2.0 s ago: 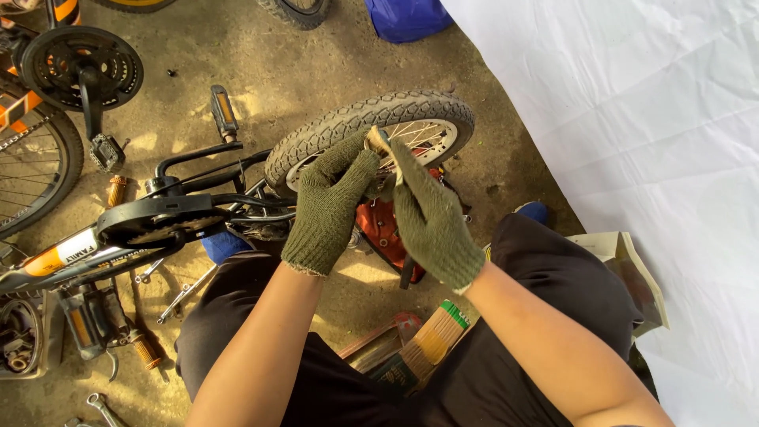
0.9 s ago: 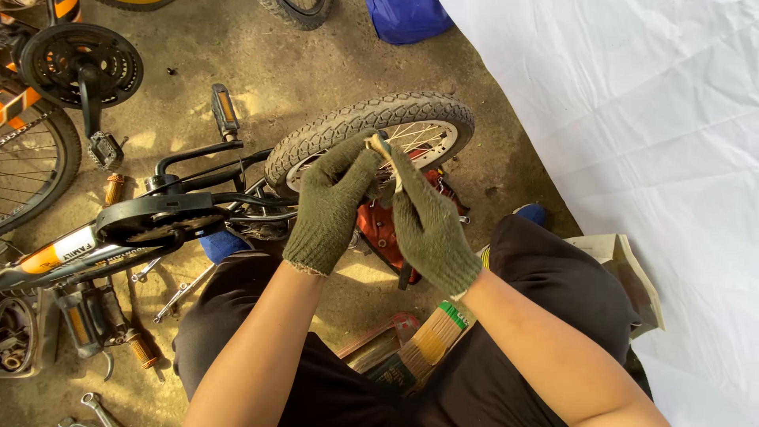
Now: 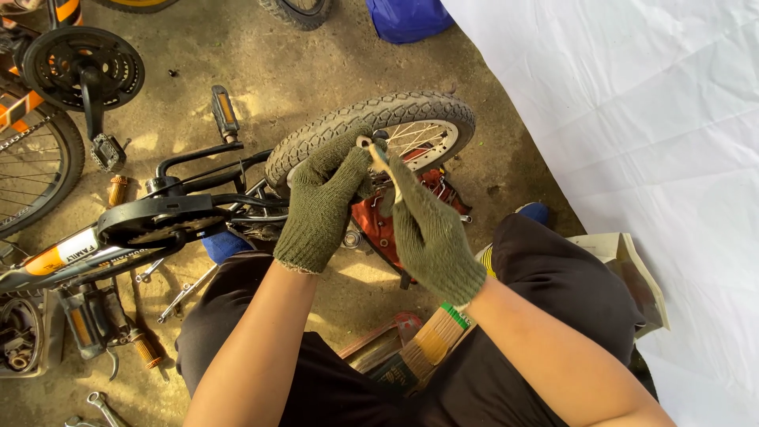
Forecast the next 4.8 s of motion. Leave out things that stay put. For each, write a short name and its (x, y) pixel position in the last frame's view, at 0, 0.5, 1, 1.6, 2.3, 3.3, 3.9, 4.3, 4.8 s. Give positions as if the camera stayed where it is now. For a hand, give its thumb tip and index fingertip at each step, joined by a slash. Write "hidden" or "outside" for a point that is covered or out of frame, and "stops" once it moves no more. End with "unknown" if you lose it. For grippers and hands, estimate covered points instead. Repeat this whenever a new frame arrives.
cream and green toothbrush: (396, 187) (392, 183) (401, 168) (402, 169) (402, 162) (393, 180) (395, 170) (393, 167) (387, 178)
small metal washer: (363, 142) (368, 144) (378, 146) (376, 145) (384, 145) (367, 142) (372, 147) (367, 144) (360, 141)
left hand: (364, 154)/(364, 141) (376, 152)/(373, 139) (383, 155)/(381, 140) (386, 154)/(383, 137) (394, 158)/(392, 139) (375, 151)/(376, 133) (377, 154)/(376, 140) stops
right hand: (389, 209)/(390, 162) (387, 201)/(381, 184) (393, 189)/(394, 143) (403, 187)/(399, 142) (399, 185)/(398, 136) (401, 198)/(393, 154) (385, 187)/(381, 154) (394, 191)/(390, 142) (377, 191)/(380, 151)

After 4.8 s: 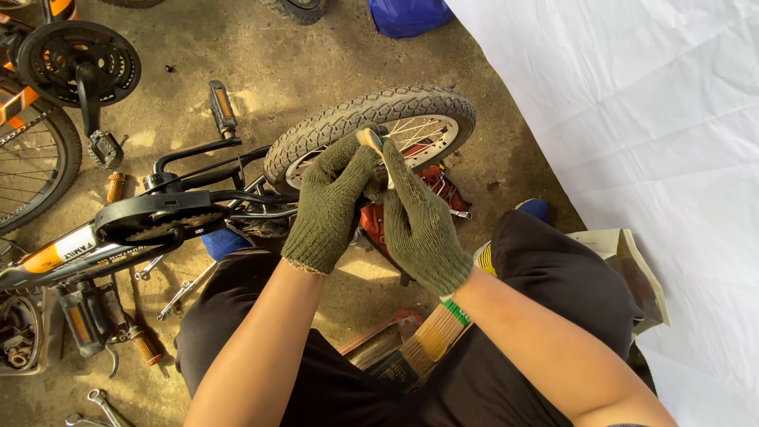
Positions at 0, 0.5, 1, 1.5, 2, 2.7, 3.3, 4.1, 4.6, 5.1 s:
cream and green toothbrush: (390, 174) (396, 163) (398, 180) (401, 169) (455, 127) (403, 171) (419, 155) (431, 161) (440, 148) (420, 157)
small metal washer: (363, 136) (365, 138) (366, 140) (366, 132) (342, 124) (364, 140) (372, 146) (394, 159) (407, 157) (387, 150)
left hand: (377, 149)/(375, 135) (379, 147)/(378, 134) (377, 142)/(379, 130) (368, 140)/(366, 132) (348, 127)/(349, 131) (370, 141)/(366, 135) (374, 149)/(368, 142) (394, 166)/(394, 148) (414, 171)/(409, 166) (389, 153)/(391, 163)
right hand: (380, 187)/(383, 147) (386, 179)/(384, 134) (396, 200)/(394, 154) (412, 180)/(393, 142) (458, 134)/(449, 112) (413, 177)/(399, 154) (428, 165)/(417, 140) (411, 171)/(411, 148) (414, 156)/(418, 168) (415, 169)/(398, 152)

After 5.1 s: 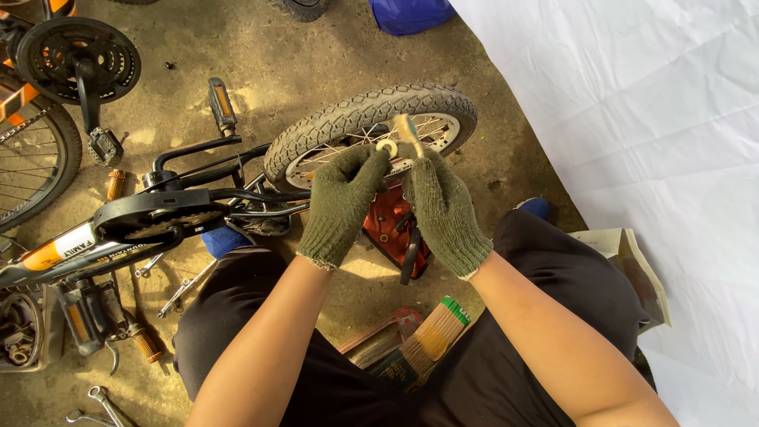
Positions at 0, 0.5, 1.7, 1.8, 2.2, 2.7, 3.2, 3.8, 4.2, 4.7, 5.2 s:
cream and green toothbrush: (420, 155) (410, 166) (405, 195) (405, 194) (400, 189) (410, 183) (414, 183) (411, 184) (406, 187) (421, 223) (412, 217)
small metal washer: (387, 148) (371, 145) hidden hidden hidden hidden hidden hidden hidden hidden hidden
left hand: (389, 152)/(391, 162) (379, 153)/(375, 152) (370, 160)/(369, 159) (368, 159)/(368, 157) (369, 161)/(371, 157) (375, 171)/(377, 161) (378, 174)/(380, 164) (364, 181)/(380, 169) (376, 159)/(376, 157) (332, 144)/(333, 132) (361, 150)/(357, 112)
right hand: (415, 167)/(398, 151) (402, 179)/(408, 160) (400, 203)/(404, 200) (397, 201)/(402, 198) (389, 192)/(398, 201) (389, 191)/(398, 189) (390, 187)/(398, 190) (394, 188)/(395, 194) (385, 188)/(392, 197) (422, 233)/(427, 232) (392, 218)/(403, 213)

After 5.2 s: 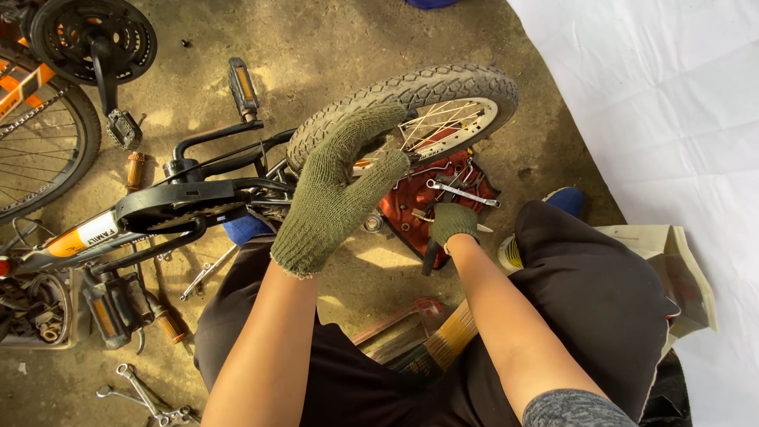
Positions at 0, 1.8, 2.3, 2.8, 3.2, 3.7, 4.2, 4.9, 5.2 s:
cream and green toothbrush: (448, 222) hidden hidden (445, 226) (458, 213) (503, 167) (475, 195) (484, 196) (520, 186)
small metal washer: hidden hidden hidden hidden hidden (465, 151) (437, 171) hidden hidden
right hand: (426, 222)/(438, 217) (427, 207)/(426, 211) (418, 226)/(419, 231) (421, 228)/(425, 229) (429, 223)/(428, 223) (476, 169)/(475, 172) (440, 185)/(442, 185) (454, 181)/(464, 178) (484, 182)/(480, 191)

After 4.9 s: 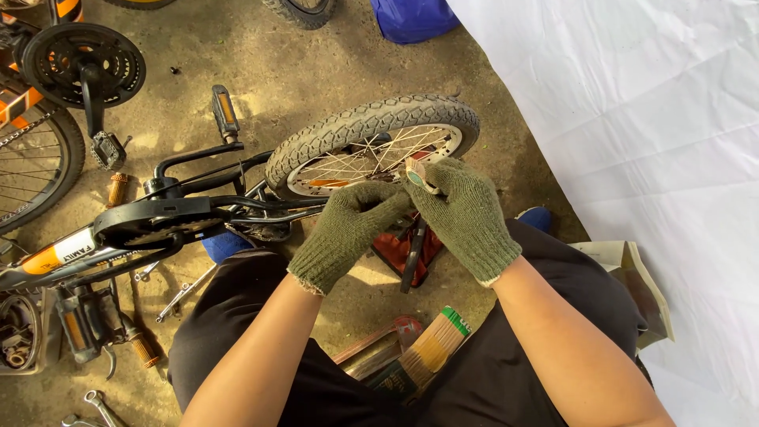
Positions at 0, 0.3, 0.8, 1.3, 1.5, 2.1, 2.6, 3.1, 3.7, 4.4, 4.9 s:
cream and green toothbrush: (434, 191) (465, 180) (491, 180) (484, 181) (481, 185) (477, 210) (492, 201) (520, 186) (523, 177) (543, 172) (591, 146)
left hand: (418, 199)/(413, 199) (395, 188)/(399, 188) (392, 197)/(398, 200) (400, 218)/(401, 213) (401, 221)/(404, 217) (409, 221)/(412, 214) (408, 218)/(409, 213) (401, 210)/(404, 203) (396, 215)/(415, 206) (406, 211)/(409, 202) (393, 200)/(402, 196)
right hand: (406, 179)/(416, 176) (433, 178)/(431, 187) (444, 173)/(444, 184) (442, 191)/(429, 189) (460, 198)/(451, 203) (424, 223)/(411, 200) (440, 201)/(429, 196) (473, 174)/(459, 170) (480, 157)/(467, 153) (504, 148)/(493, 136) (536, 115)/(531, 122)

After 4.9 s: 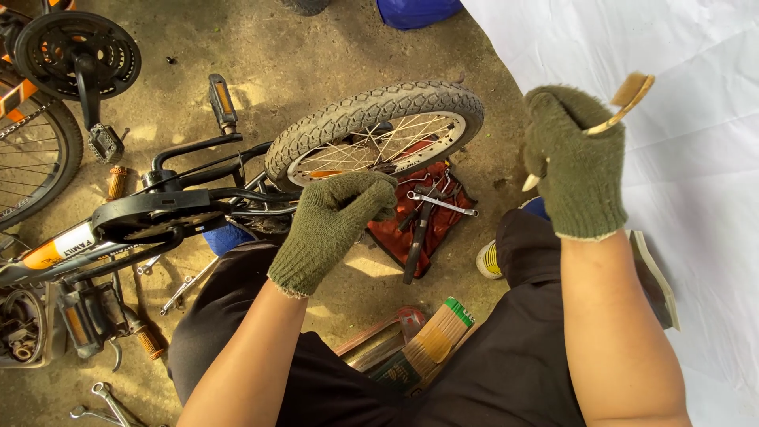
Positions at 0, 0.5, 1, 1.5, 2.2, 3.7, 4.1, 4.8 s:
cream and green toothbrush: (591, 130) (619, 102) (500, 165) (484, 173) (502, 148) (442, 178) (441, 190) (440, 161)
left hand: (387, 191)/(396, 187) (369, 168)/(376, 159) (420, 209)/(417, 175) (413, 224)/(417, 218) (418, 229)/(413, 199) (410, 199)/(418, 177) (410, 212)/(416, 197) (372, 148)/(371, 144)
right hand: (533, 100)/(529, 107) (581, 100)/(593, 82) (451, 184)/(439, 151) (431, 178)/(419, 145) (459, 143)/(450, 130) (430, 153)/(405, 150) (430, 179)/(407, 180) (439, 157)/(422, 150)

